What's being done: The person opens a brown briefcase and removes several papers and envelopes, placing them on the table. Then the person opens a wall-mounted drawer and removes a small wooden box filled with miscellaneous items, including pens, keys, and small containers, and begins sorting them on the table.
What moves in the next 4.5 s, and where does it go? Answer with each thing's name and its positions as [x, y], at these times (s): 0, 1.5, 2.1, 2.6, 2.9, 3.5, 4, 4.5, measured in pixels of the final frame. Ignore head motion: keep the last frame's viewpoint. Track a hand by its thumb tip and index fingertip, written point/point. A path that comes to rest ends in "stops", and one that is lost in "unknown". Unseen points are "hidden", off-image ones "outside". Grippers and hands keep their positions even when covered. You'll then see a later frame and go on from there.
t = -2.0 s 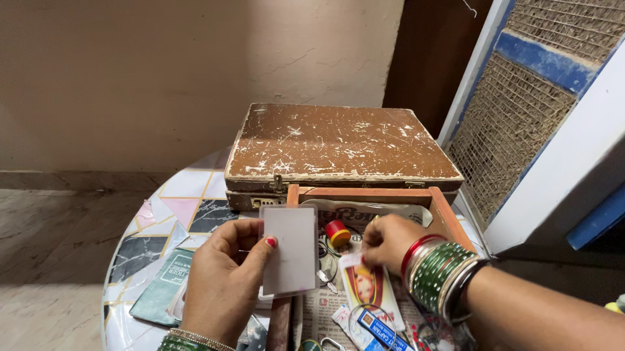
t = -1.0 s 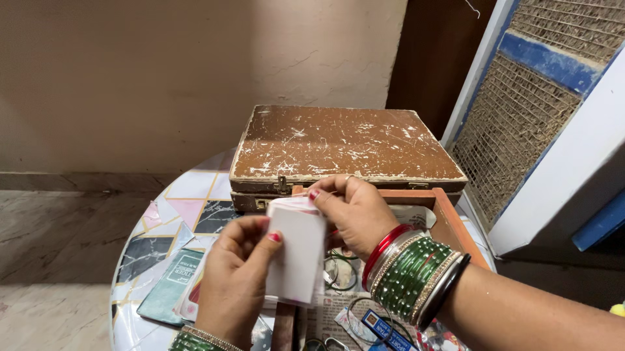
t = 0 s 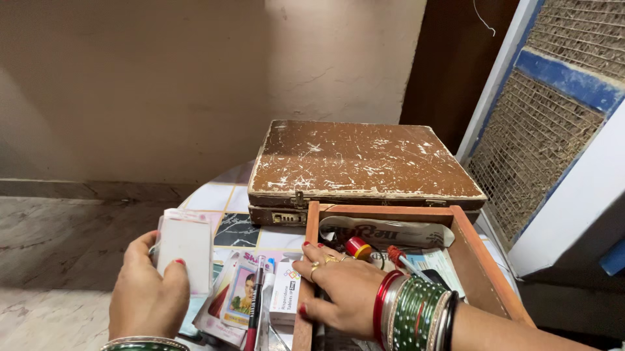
bunch of loose green bangles: [363, 299] [363, 299] [351, 240] [322, 269] [283, 244] [288, 244] [285, 262] [288, 262]
left hand: [176, 257]/[153, 234] [266, 261]/[261, 227] [278, 252]/[268, 222] [289, 252]/[295, 256] [275, 243]/[274, 230] [285, 244]/[285, 227] [284, 243]/[279, 230] [287, 246]/[282, 233]
right hand: [304, 305]/[299, 261] [370, 280]/[373, 278] [359, 238]/[356, 235] [333, 220]/[338, 234] [337, 270]/[356, 260] [334, 235]/[337, 239] [356, 278]/[369, 276] [406, 313]/[405, 308]

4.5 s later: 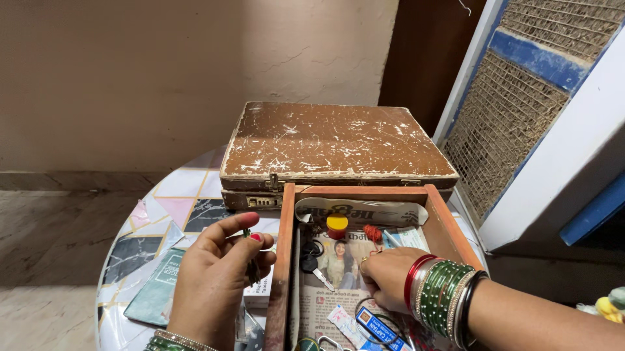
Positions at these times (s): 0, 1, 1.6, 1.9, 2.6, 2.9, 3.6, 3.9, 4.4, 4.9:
bunch of loose green bangles: [250, 250] [260, 238] [237, 246] [239, 245] [265, 263] [244, 249] [249, 251] [246, 254] [249, 255] [258, 252]
left hand: [257, 234]/[253, 221] [265, 234]/[258, 216] [245, 230]/[237, 213] [248, 235]/[240, 214] [259, 229]/[259, 222] [244, 236]/[239, 216] [254, 233]/[247, 218] [251, 237]/[245, 217] [256, 237]/[248, 220] [264, 233]/[258, 215]
right hand: [380, 296]/[380, 291] [280, 273]/[281, 263] [382, 325]/[386, 313] [387, 316]/[389, 309] [289, 250]/[289, 242] [328, 262]/[335, 256] [401, 338]/[405, 324] [405, 326]/[406, 316] [385, 288]/[388, 279] [345, 221]/[340, 203]

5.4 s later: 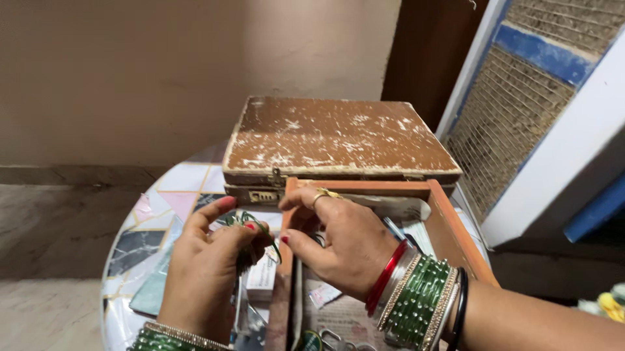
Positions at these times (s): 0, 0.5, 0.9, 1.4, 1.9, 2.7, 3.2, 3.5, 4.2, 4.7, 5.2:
bunch of loose green bangles: [250, 234] [177, 235] [166, 251] [171, 196] [221, 210] [218, 212] stops
keys on silver clip keyring: [342, 343] [342, 343] [342, 343] [342, 343] [342, 343] [342, 343] [342, 343] [345, 338] [342, 302] [340, 282] [347, 278]
left hand: [249, 225]/[237, 203] [203, 232]/[168, 204] [170, 242]/[131, 214] [177, 201]/[149, 176] [201, 213]/[217, 186] [251, 181]/[238, 156] [298, 276]/[290, 237] [308, 281]/[303, 243] [309, 278]/[299, 241] [302, 276]/[297, 237] [300, 276]/[297, 239]
right hand: [283, 238]/[279, 212] [251, 271]/[261, 236] [253, 291]/[254, 259] [256, 289]/[253, 256] [260, 297]/[252, 256] [254, 289]/[254, 259] [345, 312]/[335, 282] outside/[323, 328] outside/[356, 350] [378, 315]/[344, 313] outside/[318, 324]

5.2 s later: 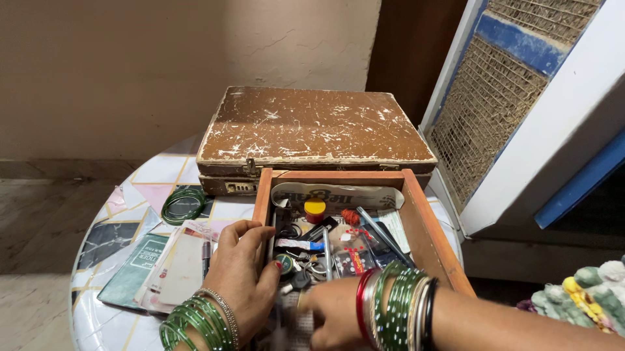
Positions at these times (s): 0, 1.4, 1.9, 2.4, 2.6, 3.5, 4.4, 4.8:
grey pen: [277, 317] [297, 213] [288, 214] [271, 208] [280, 219] [272, 213] stops
grey pen: [381, 234] hidden [362, 215] [293, 233] [287, 217] [276, 211] stops
left hand: [270, 264]/[269, 228] [297, 246]/[297, 224] [289, 240]/[281, 222] [282, 230]/[275, 213] [285, 234]/[281, 217] [274, 228]/[272, 214] stops
right hand: [315, 340]/[290, 312] [330, 207]/[338, 229] [388, 238]/[382, 233] [294, 255]/[296, 247] [296, 253]/[292, 248] [342, 244]/[346, 239] [365, 258]/[342, 235] [376, 221]/[371, 206]

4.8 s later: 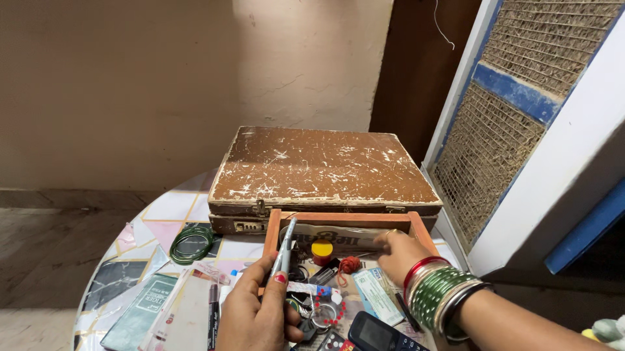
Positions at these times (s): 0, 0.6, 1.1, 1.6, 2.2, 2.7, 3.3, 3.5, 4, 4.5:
grey pen: [281, 253] [281, 252] [276, 253] [269, 250] [288, 255] [275, 237] [155, 288] [169, 296] [165, 292] [163, 296]
grey pen: [287, 254] [289, 254] [288, 254] [277, 250] [297, 256] [287, 239] [168, 292] [178, 299] [173, 295] hidden
left hand: [282, 272]/[278, 256] [286, 272]/[282, 257] [286, 271]/[283, 258] [277, 264]/[279, 254] [288, 280]/[295, 261] [275, 269]/[283, 278] [148, 311]/[141, 315] [154, 314]/[150, 315] [153, 311]/[146, 309] [200, 252]/[191, 236]
right hand: [382, 261]/[376, 244] [382, 265]/[370, 247] [369, 268]/[373, 258] [298, 243]/[298, 255] [300, 240]/[284, 254] [290, 213]/[272, 230] [224, 348]/[243, 320] [226, 350]/[241, 324] [232, 346]/[239, 319] [247, 288]/[248, 259]

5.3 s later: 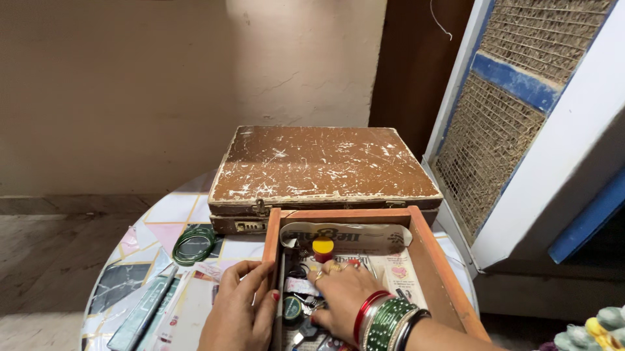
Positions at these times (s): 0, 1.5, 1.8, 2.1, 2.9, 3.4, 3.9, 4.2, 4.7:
keys on silver clip keyring: [308, 330] [268, 254] [203, 257] [213, 261] [211, 260] [215, 267] [238, 310] [193, 283] [68, 250]
black-headed key on ring: hidden hidden hidden hidden [322, 294] [343, 282] [244, 292] [196, 296] [94, 258]
left hand: [273, 295]/[270, 261] [277, 269]/[281, 243] [196, 237]/[217, 252] [204, 240]/[224, 254] [208, 240]/[227, 255] [208, 243]/[229, 256] [221, 236]/[262, 251] [187, 239]/[212, 245] [90, 229]/[100, 233]
right hand: [316, 319]/[316, 278] [270, 247]/[275, 246] [287, 246]/[289, 246] [304, 289]/[285, 262] [326, 303]/[339, 285] [337, 267]/[339, 258] [228, 255]/[235, 256] [244, 272]/[258, 247] [239, 332]/[251, 278]

